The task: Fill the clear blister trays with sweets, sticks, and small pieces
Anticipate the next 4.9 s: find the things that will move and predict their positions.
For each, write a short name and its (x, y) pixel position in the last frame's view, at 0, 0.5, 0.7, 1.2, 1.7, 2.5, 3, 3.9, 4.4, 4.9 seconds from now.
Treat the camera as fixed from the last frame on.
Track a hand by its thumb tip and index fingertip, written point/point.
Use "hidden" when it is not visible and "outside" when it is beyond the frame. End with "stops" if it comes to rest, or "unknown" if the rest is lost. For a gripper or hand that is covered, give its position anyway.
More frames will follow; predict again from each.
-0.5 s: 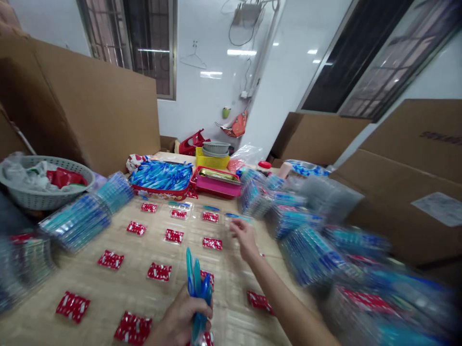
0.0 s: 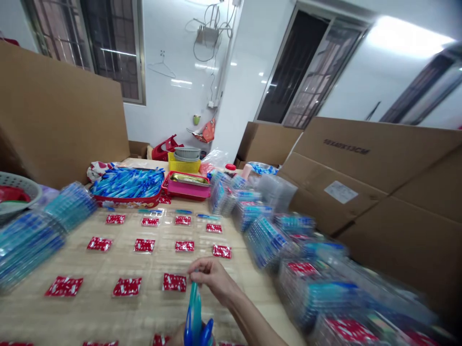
bunch of blue pens: (179, 312) (191, 329) (191, 340) outside outside outside outside outside hidden hidden
blue and teal pen: (193, 298) (214, 234) (211, 239) stops
blue and teal pen: hidden hidden hidden (214, 315) (214, 269) stops
blue and teal pen: hidden hidden hidden hidden hidden hidden outside (177, 345) outside outside
right hand: (191, 274)/(189, 271) (223, 227)/(223, 229) (210, 244)/(209, 241) (226, 282)/(226, 283) (227, 275)/(230, 269) (238, 316)/(239, 314) outside outside outside outside

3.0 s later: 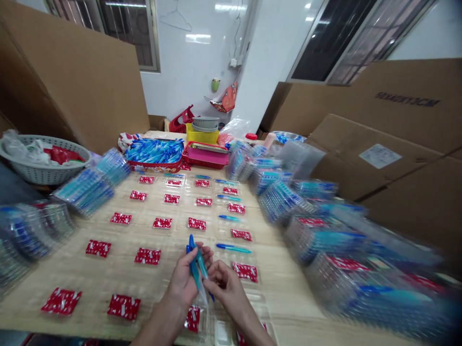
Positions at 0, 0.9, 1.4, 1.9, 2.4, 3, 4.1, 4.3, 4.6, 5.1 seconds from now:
bunch of blue pens: (196, 269) (187, 274) hidden hidden hidden hidden hidden hidden hidden hidden
blue and teal pen: (204, 273) (204, 247) (213, 258) (205, 268) (211, 255) (200, 254) (245, 294) (244, 300) (233, 296) (238, 298)
blue and teal pen: hidden hidden (174, 282) (174, 285) (170, 271) (165, 280) (209, 306) (207, 307) (203, 291) (218, 307)
left hand: (199, 249)/(200, 245) (201, 269)/(198, 266) (183, 267)/(183, 249) (186, 276)/(187, 251) (187, 262)/(186, 255) (178, 258)/(178, 266) (231, 287)/(220, 294) (228, 283)/(219, 294) (218, 280)/(211, 295) (230, 296)/(228, 307)
right hand: (202, 281)/(210, 280) (202, 246)/(199, 251) (197, 264)/(196, 255) (198, 270)/(195, 259) (202, 261)/(203, 251) (198, 253)/(195, 255) (269, 289)/(265, 291) (256, 300)/(254, 298) (241, 290)/(241, 297) (244, 290)/(248, 301)

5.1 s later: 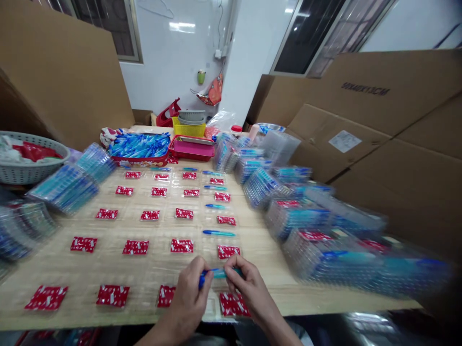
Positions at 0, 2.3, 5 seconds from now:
blue and teal pen: (219, 273) (229, 277) hidden
blue and teal pen: (201, 282) (178, 263) (124, 167)
left hand: (212, 271)/(211, 281) (159, 242)/(171, 243) unknown
right hand: (225, 265)/(229, 275) (191, 274)/(189, 274) (129, 168)/(128, 168)

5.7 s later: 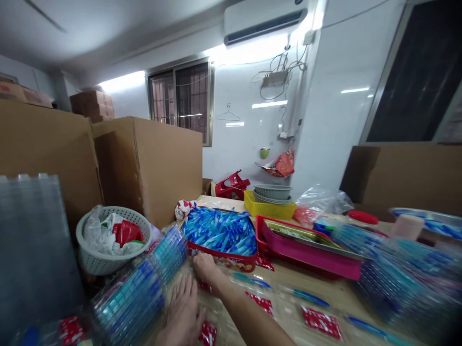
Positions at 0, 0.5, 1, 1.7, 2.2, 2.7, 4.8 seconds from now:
small handful of blue pens: hidden hidden hidden hidden hidden (217, 238) (206, 288)

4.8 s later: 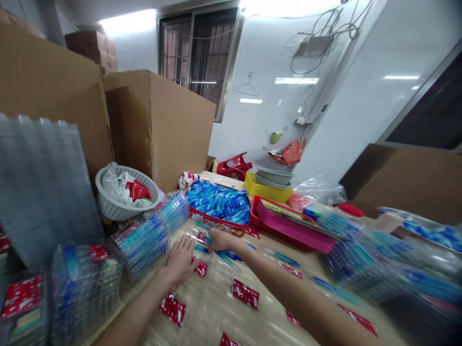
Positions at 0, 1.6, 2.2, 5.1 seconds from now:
left hand: (198, 260)/(195, 240) (236, 323)/(232, 289) (240, 334)/(233, 294) unknown
right hand: (212, 253)/(210, 245) (270, 270)/(273, 271) (276, 324)/(267, 312) (221, 225)/(220, 221)

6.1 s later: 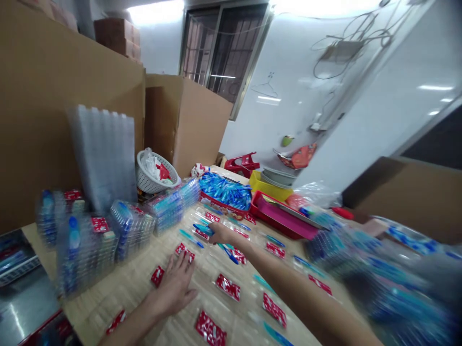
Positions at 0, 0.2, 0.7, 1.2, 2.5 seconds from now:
handful of blue and teal pens: (204, 230) (211, 238) (213, 231) (217, 251) (220, 268)
left hand: (197, 297)/(197, 264) (208, 316)/(211, 279) (211, 324)/(213, 286) (211, 324)/(214, 286) (202, 344)/(204, 300)
right hand: (211, 243)/(209, 240) (221, 251)/(216, 246) (219, 247)/(217, 243) (226, 263)/(222, 257) (220, 280)/(226, 287)

